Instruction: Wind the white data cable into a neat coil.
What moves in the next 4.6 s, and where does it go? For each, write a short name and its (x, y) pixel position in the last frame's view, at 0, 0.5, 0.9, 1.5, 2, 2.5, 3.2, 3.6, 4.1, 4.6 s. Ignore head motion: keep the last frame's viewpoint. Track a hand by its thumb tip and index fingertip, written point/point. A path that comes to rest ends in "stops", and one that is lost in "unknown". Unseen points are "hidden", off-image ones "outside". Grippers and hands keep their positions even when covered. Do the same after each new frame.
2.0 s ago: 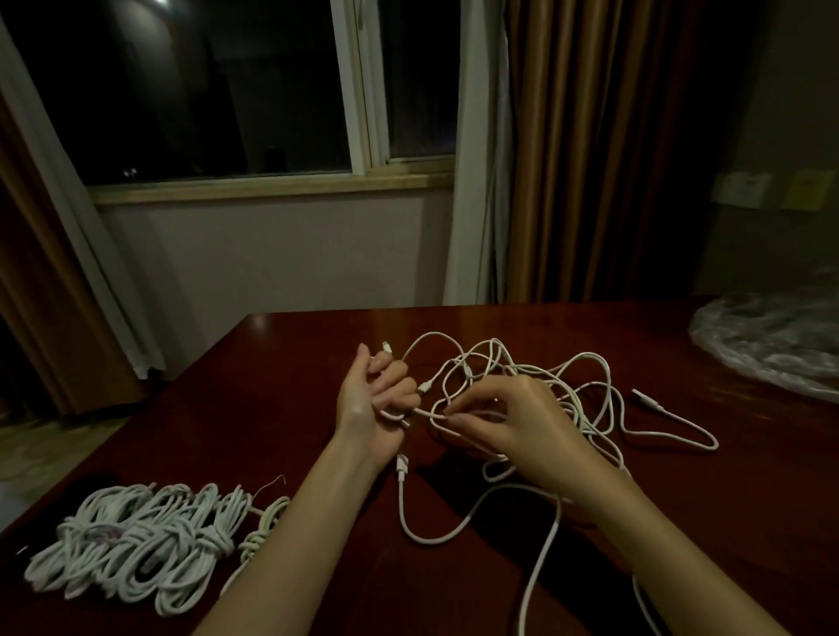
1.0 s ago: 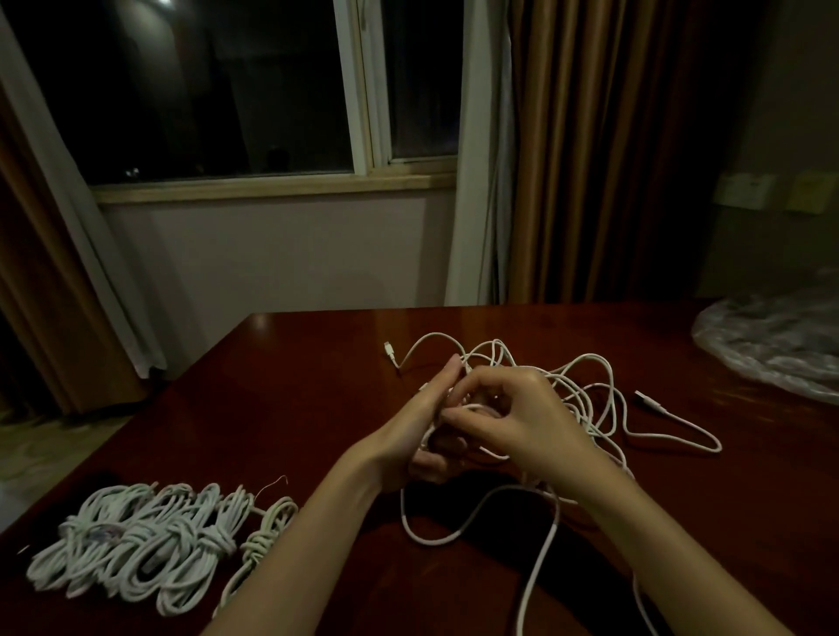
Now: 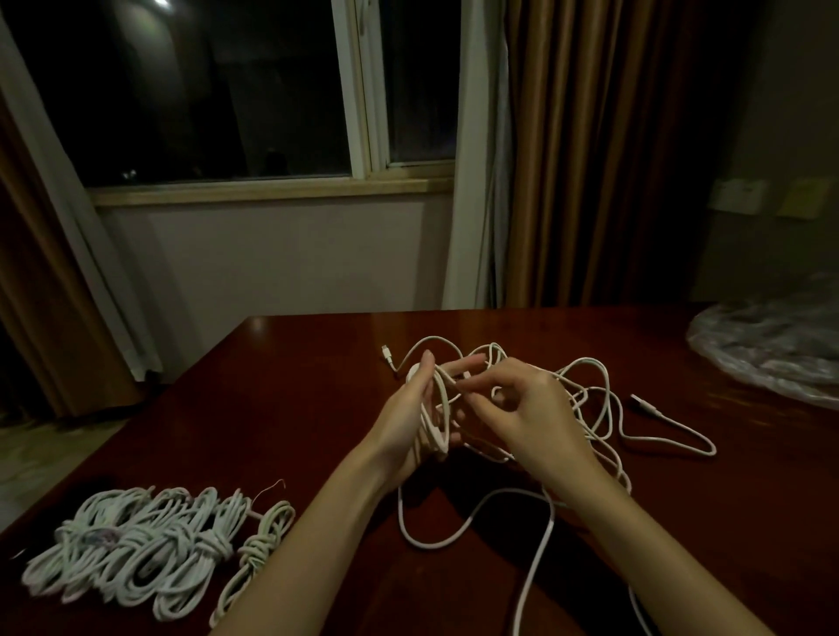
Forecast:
white data cable: (437, 409) (394, 422) (435, 399) (474, 411) (437, 407) (414, 407) (399, 404) (419, 409) (405, 405) (439, 414)
left hand: (436, 350)/(492, 364) (369, 347)/(379, 374) (442, 350)/(463, 413) (496, 392)/(461, 442) (445, 357)/(485, 379) (393, 346)/(412, 374) (401, 339)/(406, 382) (446, 362)/(450, 399) (399, 345)/(407, 374) (451, 360)/(476, 389)
right hand: (466, 391)/(454, 379) (434, 441)/(416, 430) (416, 451)/(411, 423) (462, 390)/(460, 382) (478, 371)/(466, 370) (448, 417)/(429, 384) (421, 451)/(412, 443) (427, 434)/(437, 414) (436, 440)/(438, 437) (422, 453)/(429, 419)

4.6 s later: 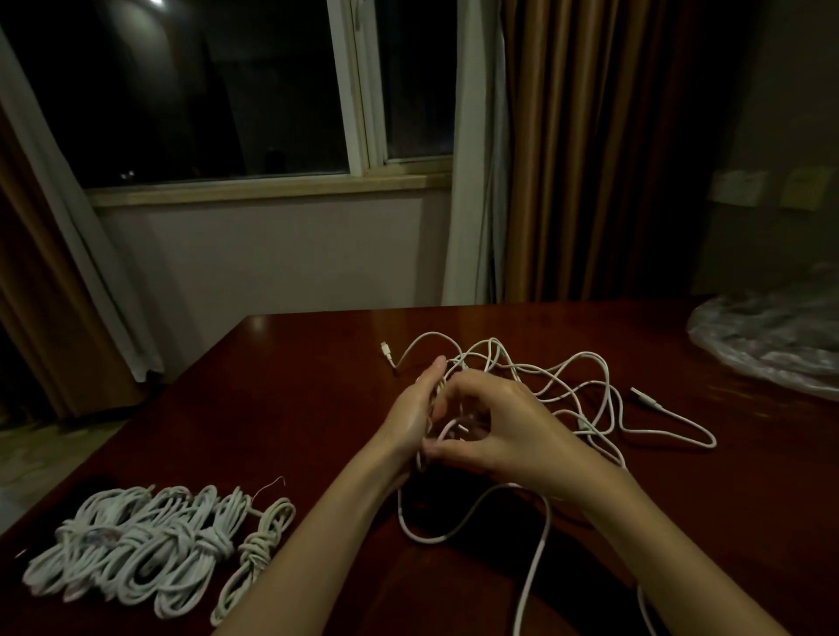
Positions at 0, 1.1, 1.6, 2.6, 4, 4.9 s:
white data cable: (438, 409) (440, 388) (439, 409) (469, 398) (426, 401) (418, 389)
left hand: (450, 355)/(475, 384) (462, 354)/(503, 377) (431, 356)/(416, 406) (441, 342)/(442, 402) (402, 352)/(398, 403) (396, 358)/(394, 389)
right hand: (421, 448)/(428, 414) (430, 406)/(420, 410) (444, 392)/(437, 400) (462, 366)/(466, 405) (402, 425)/(412, 467) (410, 412)/(416, 471)

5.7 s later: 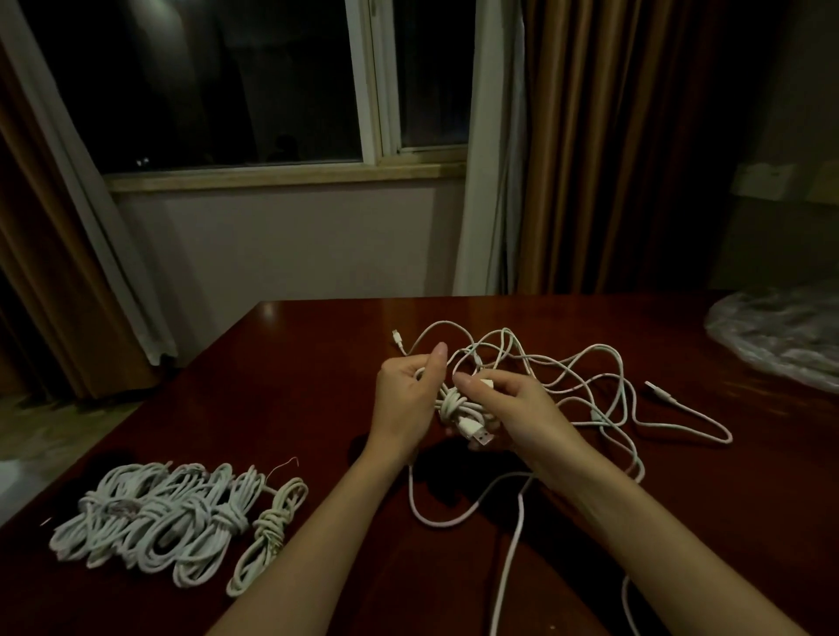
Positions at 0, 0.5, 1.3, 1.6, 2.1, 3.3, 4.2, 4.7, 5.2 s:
white data cable: (455, 404) (468, 375) (491, 398) (492, 398) (487, 396) (467, 384) (387, 446) (292, 527) (300, 498)
left hand: (443, 341)/(433, 399) (468, 361)/(477, 380) (486, 377)/(502, 384) (489, 382)/(502, 384) (479, 384)/(488, 376) (464, 361)/(465, 348) (382, 450)/(393, 424) (289, 532)/(308, 499) (325, 459)/(334, 440)
right hand: (449, 374)/(444, 400) (465, 378)/(475, 380) (477, 390)/(482, 380) (477, 389)/(485, 373) (471, 389)/(475, 372) (469, 389)/(477, 356) (385, 441)/(390, 436) (287, 526)/(300, 520) (379, 430)/(377, 432)

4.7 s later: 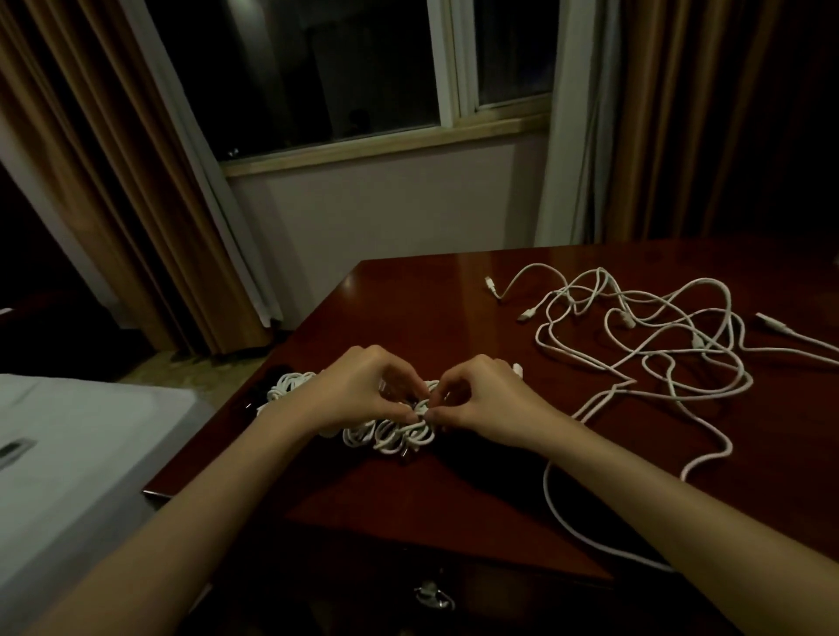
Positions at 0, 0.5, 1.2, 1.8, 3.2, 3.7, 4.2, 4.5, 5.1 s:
white data cable: (421, 417) (426, 396) stops
tangled white data cables: (649, 344) (649, 344) (635, 297) (614, 307) (582, 296) (571, 291) (563, 286) (556, 289) (553, 302)
left hand: (421, 418)/(433, 397) (444, 368)/(449, 355) (571, 321)/(575, 317) (596, 304)/(595, 287) (542, 272)/(554, 288) (538, 263)/(520, 299) (579, 279)/(578, 300) (532, 268)/(558, 287) (509, 260)/(520, 282)
right hand: (421, 411)/(429, 410) (489, 344)/(488, 346) (562, 337)/(561, 337) (547, 251)/(543, 248) (567, 297)/(565, 294) (575, 295)/(573, 302) (561, 298)/(549, 311) (548, 312)/(553, 286) (556, 328)/(561, 323)

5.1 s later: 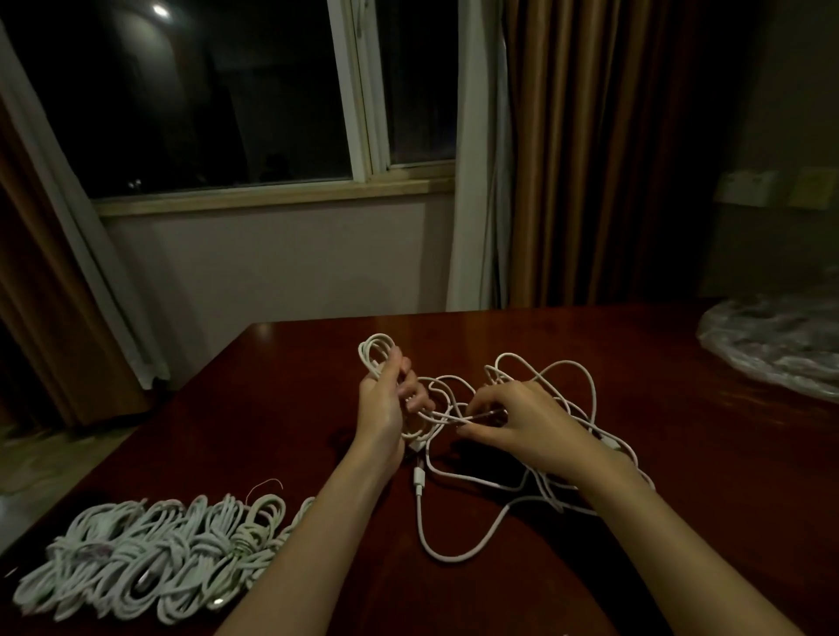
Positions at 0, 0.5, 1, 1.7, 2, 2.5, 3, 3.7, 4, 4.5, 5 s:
tangled white data cables: (439, 413) (450, 405) (452, 398) (453, 402) (446, 398) (443, 397) (442, 395) (482, 387) (477, 398) (467, 392) (456, 397)
left hand: (400, 344)/(411, 373) (459, 376)/(475, 392) (454, 363)/(456, 395) (458, 363)/(465, 372) (382, 340)/(387, 353) (356, 344)/(350, 362) (350, 344)/(359, 350) (495, 402)/(500, 395) (462, 360)/(481, 371) (438, 354)/(447, 372) (305, 346)/(340, 341)
right hand: (452, 426)/(458, 415) (460, 401)/(470, 403) (459, 401)/(454, 393) (467, 391)/(459, 391) (473, 423)/(476, 416) (503, 382)/(496, 379) (471, 382)/(463, 403) (505, 338)/(484, 346) (500, 342)/(506, 332) (477, 357)/(472, 367) (484, 381)/(465, 374)

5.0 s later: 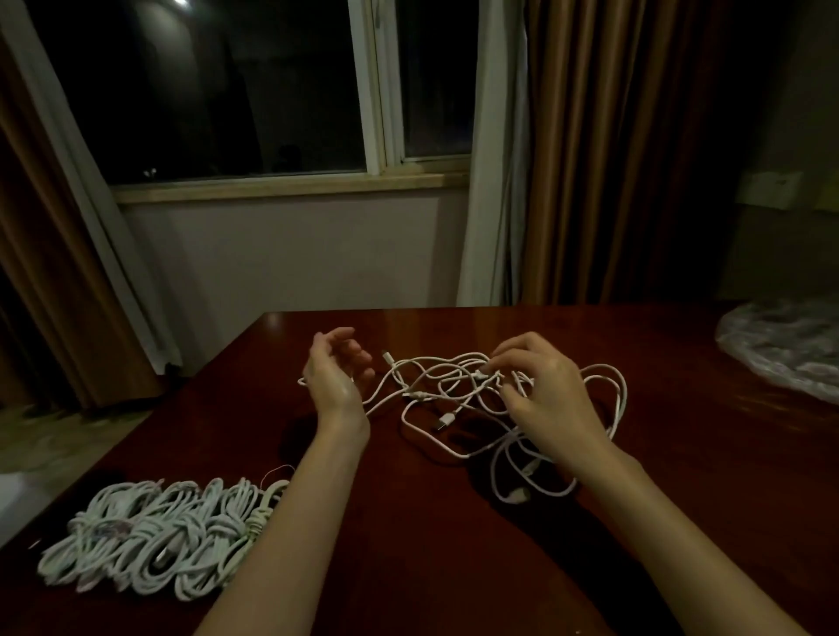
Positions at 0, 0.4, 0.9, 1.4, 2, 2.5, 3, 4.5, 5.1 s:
tangled white data cables: (469, 391) (424, 385) (441, 391) (480, 393) (474, 407) (456, 412) (458, 418) (462, 417) (489, 433)
left hand: (321, 335)/(356, 331) (286, 334)/(312, 328) (419, 367)/(416, 341) (436, 337)/(455, 352) (421, 344)/(465, 337) (410, 347)/(429, 353) (383, 344)/(402, 372) (404, 343)/(417, 364) (489, 362)/(475, 427)
right hand: (499, 376)/(479, 369) (419, 382)/(409, 359) (435, 351)/(427, 355) (491, 349)/(487, 350) (479, 366)/(474, 360) (459, 419)/(453, 398) (467, 404)/(465, 402) (471, 423)/(464, 419) (463, 407)/(475, 396)

